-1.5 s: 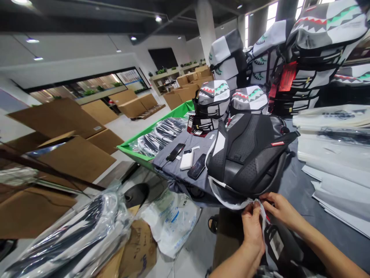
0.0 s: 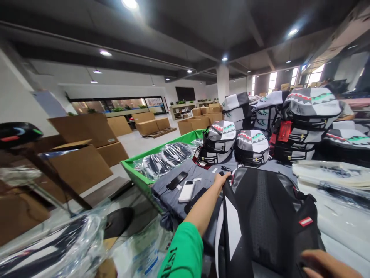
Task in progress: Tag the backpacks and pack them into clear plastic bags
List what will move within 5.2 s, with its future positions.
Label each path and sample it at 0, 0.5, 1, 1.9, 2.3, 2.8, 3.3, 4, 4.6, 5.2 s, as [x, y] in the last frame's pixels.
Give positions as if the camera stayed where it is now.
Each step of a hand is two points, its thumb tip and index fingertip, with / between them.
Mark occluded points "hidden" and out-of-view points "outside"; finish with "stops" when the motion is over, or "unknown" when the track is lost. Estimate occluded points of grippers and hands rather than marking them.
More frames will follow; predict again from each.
black and white backpack: [266, 225] [265, 214] [270, 217] [278, 218] [286, 223] [274, 221] [268, 214] [264, 230] [270, 242] [270, 218]
left hand: [229, 169]/[227, 174] [235, 161]/[232, 165] [255, 173]/[253, 173] [305, 190]/[321, 188] [304, 189]/[303, 189] [295, 268]/outside [255, 186]/[252, 189] [252, 197]/[249, 186] [260, 188]/[256, 184] [274, 200]/[265, 187]

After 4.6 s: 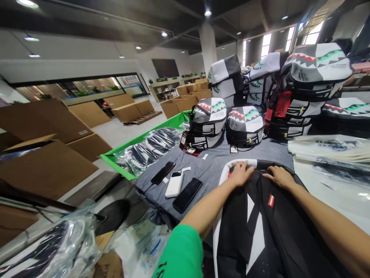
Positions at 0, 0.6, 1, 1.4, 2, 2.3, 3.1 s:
black and white backpack: [266, 224] [267, 202] [266, 202] [267, 209] [272, 222] [268, 213] [271, 205]
left hand: [255, 171]/[251, 166] [271, 183]/[261, 170] [261, 170]/[258, 164] [259, 186]/[256, 187] [271, 224]/[268, 214] [281, 238]/[278, 215] [266, 224]/[270, 212]

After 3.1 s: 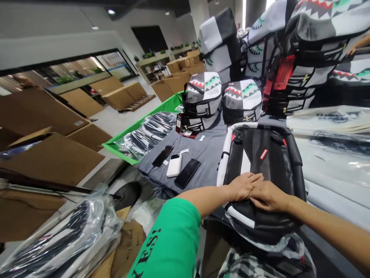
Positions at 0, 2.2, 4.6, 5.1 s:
black and white backpack: [263, 178] [269, 191] [259, 168] [256, 173]
right hand: [254, 193]/[256, 198] [243, 207]/[246, 213] unknown

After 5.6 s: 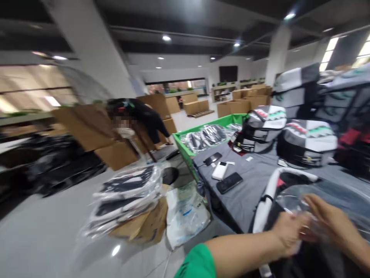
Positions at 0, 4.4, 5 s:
black and white backpack: [309, 228] [316, 238] [310, 214]
clear plastic bag: [324, 212] [320, 245] [312, 226]
left hand: [307, 212]/[310, 222] [264, 257]/[259, 247] outside
right hand: [300, 203]/[298, 204] outside outside

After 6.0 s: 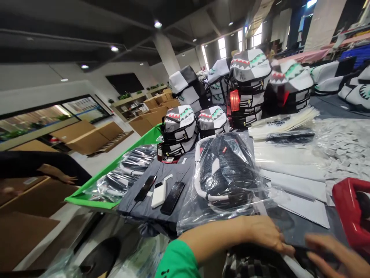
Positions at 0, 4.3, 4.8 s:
clear plastic bag: [225, 178] [237, 177] [235, 178]
left hand: [278, 252]/[286, 262] [177, 224]/[187, 226] [236, 220]/[225, 206]

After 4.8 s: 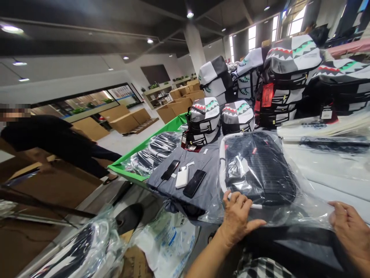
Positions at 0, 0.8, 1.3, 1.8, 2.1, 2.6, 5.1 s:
clear plastic bag: [261, 178] [261, 179] [261, 179] [254, 179] [254, 178] [258, 180] [260, 178]
left hand: [262, 220]/[250, 204] [256, 204]/[253, 205] [258, 201]/[251, 204] [259, 200]/[250, 205] [259, 200]/[250, 205] [258, 201]/[252, 205] [234, 197]/[232, 201]
right hand: [332, 205]/[328, 204] [340, 206]/[335, 205] [346, 212]/[348, 213] outside outside [305, 233]/[315, 244] [280, 222]/[282, 231]

